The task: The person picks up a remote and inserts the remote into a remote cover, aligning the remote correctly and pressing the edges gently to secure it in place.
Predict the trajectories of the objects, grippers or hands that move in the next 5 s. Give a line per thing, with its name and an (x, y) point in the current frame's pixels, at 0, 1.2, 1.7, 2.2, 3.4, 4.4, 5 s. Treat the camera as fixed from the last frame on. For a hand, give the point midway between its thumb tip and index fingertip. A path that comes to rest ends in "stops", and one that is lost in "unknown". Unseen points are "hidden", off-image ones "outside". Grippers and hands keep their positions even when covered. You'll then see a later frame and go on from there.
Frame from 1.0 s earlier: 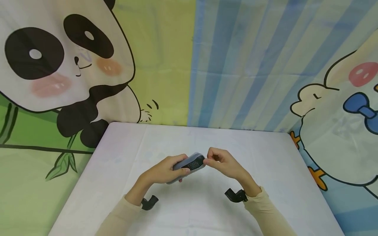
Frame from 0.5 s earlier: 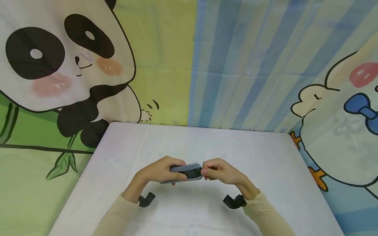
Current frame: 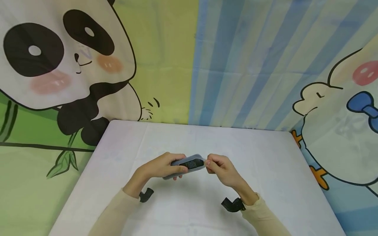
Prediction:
black remote in blue silicone cover: (184, 166) (190, 162) (193, 160) (192, 162) (201, 162) (199, 157) (196, 152)
left hand: (186, 172) (193, 165) (195, 166) (194, 164) (196, 161) (190, 153) (191, 151)
right hand: (207, 169) (207, 162) (206, 164) (206, 160) (205, 161) (201, 157) (199, 153)

